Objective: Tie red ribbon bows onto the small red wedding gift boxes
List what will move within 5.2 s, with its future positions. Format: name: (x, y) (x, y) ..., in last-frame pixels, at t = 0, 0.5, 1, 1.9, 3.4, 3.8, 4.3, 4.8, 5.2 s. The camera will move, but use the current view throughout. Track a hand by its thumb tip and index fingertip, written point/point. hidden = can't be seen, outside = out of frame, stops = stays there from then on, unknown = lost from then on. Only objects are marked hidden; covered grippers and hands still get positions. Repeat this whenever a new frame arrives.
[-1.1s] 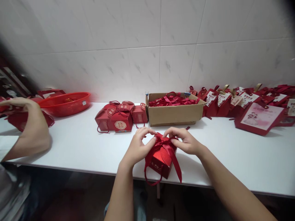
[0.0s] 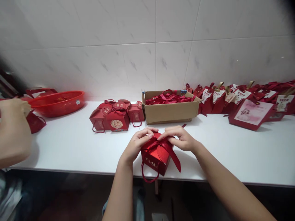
red satin ribbon: (157, 142) (160, 142) (157, 143) (160, 140) (161, 141) (162, 139) (162, 139) (161, 140) (159, 144)
left hand: (154, 136)/(153, 142) (157, 139)/(154, 143) (153, 134)/(159, 132) (159, 136)/(148, 143) (160, 140)/(149, 141) (161, 137)/(151, 141) (162, 138)/(148, 143) (158, 135)/(151, 142) (155, 133)/(155, 135)
right hand: (170, 139)/(161, 143) (171, 139)/(160, 142) (169, 139)/(160, 144) (170, 139)/(168, 138) (167, 131)/(166, 129) (167, 129)/(167, 126) (166, 129)/(168, 130) (163, 139)/(161, 136) (160, 141)/(162, 131)

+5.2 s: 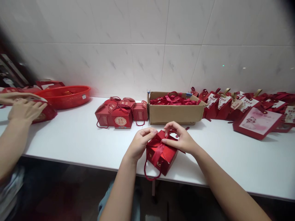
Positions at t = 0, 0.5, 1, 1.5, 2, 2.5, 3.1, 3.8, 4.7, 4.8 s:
small red gift box: (162, 154) (161, 153) (164, 151) (196, 149) (232, 118) stops
small red gift box: (122, 118) (122, 118) (122, 118) (122, 118) (122, 118) (122, 118) (125, 123) (149, 138) (157, 143) (158, 142)
red satin ribbon: (161, 144) (161, 143) (163, 140) (197, 142) (234, 111) stops
left hand: (159, 132)/(159, 135) (161, 135)/(153, 139) (159, 135)/(155, 136) (161, 128)/(157, 127) (133, 125)/(120, 120) (144, 128)/(139, 118) (132, 124)/(124, 115) (148, 146)/(139, 121) (158, 155)/(143, 124) (159, 159)/(143, 124)
right hand: (163, 140)/(165, 131) (163, 141)/(165, 144) (167, 133)/(167, 132) (194, 154)/(204, 133) (220, 133)/(249, 127) (226, 131)/(244, 129) (224, 132)/(229, 128) (212, 122)/(211, 115) (170, 92)/(167, 89) (175, 89)/(172, 86)

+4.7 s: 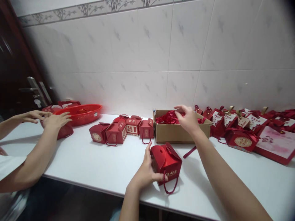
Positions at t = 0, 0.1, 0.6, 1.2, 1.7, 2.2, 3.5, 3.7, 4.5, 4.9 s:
small red gift box: (166, 163) (167, 162) (171, 163) (171, 163) (172, 163) (172, 163) (172, 165) (172, 165) (173, 164) (174, 163)
red satin ribbon: (174, 115) (175, 113) (179, 121) (231, 106) (192, 133) (187, 147) (185, 155) (186, 155) (188, 155) (189, 153)
left hand: (168, 177)/(152, 142) (168, 182)/(151, 142) (166, 142)/(161, 128) (166, 143)/(164, 139) (169, 144)/(172, 143) (165, 144)/(168, 142) (167, 150)/(170, 151) (167, 150)/(170, 150) (168, 145)/(169, 146) (165, 145)/(166, 145)
right hand: (176, 112)/(173, 109) (181, 110)/(178, 107) (186, 113)/(182, 111) (247, 95)/(253, 97) (191, 114)/(183, 110) (183, 120)/(180, 117) (180, 142)/(189, 142) (178, 142)/(188, 144) (175, 141)/(169, 135) (181, 135)/(176, 137)

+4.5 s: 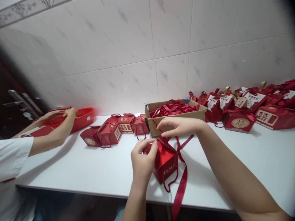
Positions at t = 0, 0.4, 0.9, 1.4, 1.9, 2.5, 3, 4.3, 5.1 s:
small red gift box: (165, 161) (164, 162) (163, 162) (164, 160) (164, 160) (163, 161) (164, 161) (158, 161) (158, 161)
red satin ribbon: (178, 150) (174, 152) (169, 140) (170, 143) (174, 157) (174, 156) (174, 157) (143, 146) (149, 144)
left hand: (157, 142)/(158, 143) (152, 145)/(154, 144) (157, 147)/(150, 135) (160, 155)/(154, 145) (155, 155)/(147, 147) (152, 149)/(149, 146) (150, 147)/(150, 156) (84, 148)/(85, 149) (96, 144)/(93, 143)
right hand: (163, 137)/(159, 132) (164, 133)/(161, 135) (168, 121)/(167, 122) (160, 124)/(162, 124) (152, 148)/(162, 150) (150, 147)/(157, 151) (149, 147)/(155, 150) (175, 142)/(170, 137) (172, 121)/(167, 117)

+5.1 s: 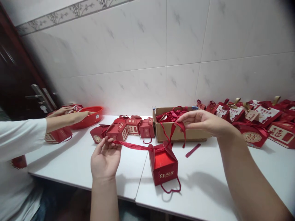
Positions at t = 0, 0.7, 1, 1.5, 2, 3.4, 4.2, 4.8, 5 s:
small red gift box: (164, 165) (164, 165) (166, 172) (165, 173) (177, 170) stops
red satin ribbon: (159, 147) (183, 146) (184, 148) (181, 149) (192, 149) (177, 125) (173, 135) (176, 159) (178, 163)
left hand: (108, 141)/(105, 140) (149, 107)/(146, 104) (157, 105)/(154, 102) (156, 97)/(144, 95) (164, 97)/(157, 95) (172, 128)/(176, 126) (143, 122)/(132, 114) (126, 158)/(121, 156) (147, 156)/(147, 151)
right hand: (184, 127)/(178, 122) (194, 99)/(192, 102) (196, 100)/(194, 101) (183, 106)/(179, 107) (193, 100)/(192, 104) (184, 123)/(186, 131) (209, 128)/(206, 132) (239, 169)/(242, 176) (225, 160)/(226, 155)

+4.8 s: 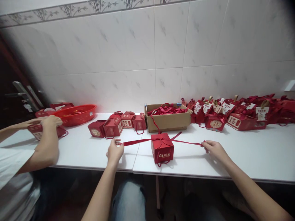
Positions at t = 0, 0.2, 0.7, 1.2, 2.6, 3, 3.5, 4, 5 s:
small red gift box: (162, 148) (162, 148) (163, 149) (164, 148) (173, 152) (171, 150) stops
red satin ribbon: (162, 139) (162, 140) (163, 140) (163, 140) (171, 138) (171, 137) (169, 135) (169, 136) (168, 139)
left hand: (124, 143)/(120, 141) (141, 138)/(140, 135) (158, 138)/(152, 136) (159, 135)/(151, 143) (167, 142)/(161, 140) (164, 140)/(159, 138) (169, 130)/(168, 132) (169, 131)/(169, 133) (163, 138)/(159, 147)
right hand: (202, 142)/(204, 147) (193, 137)/(194, 134) (169, 135)/(173, 141) (169, 139)/(175, 144) (174, 130)/(170, 134) (173, 132)/(170, 131) (169, 134)/(170, 133) (169, 136)/(169, 134) (174, 134)/(174, 135)

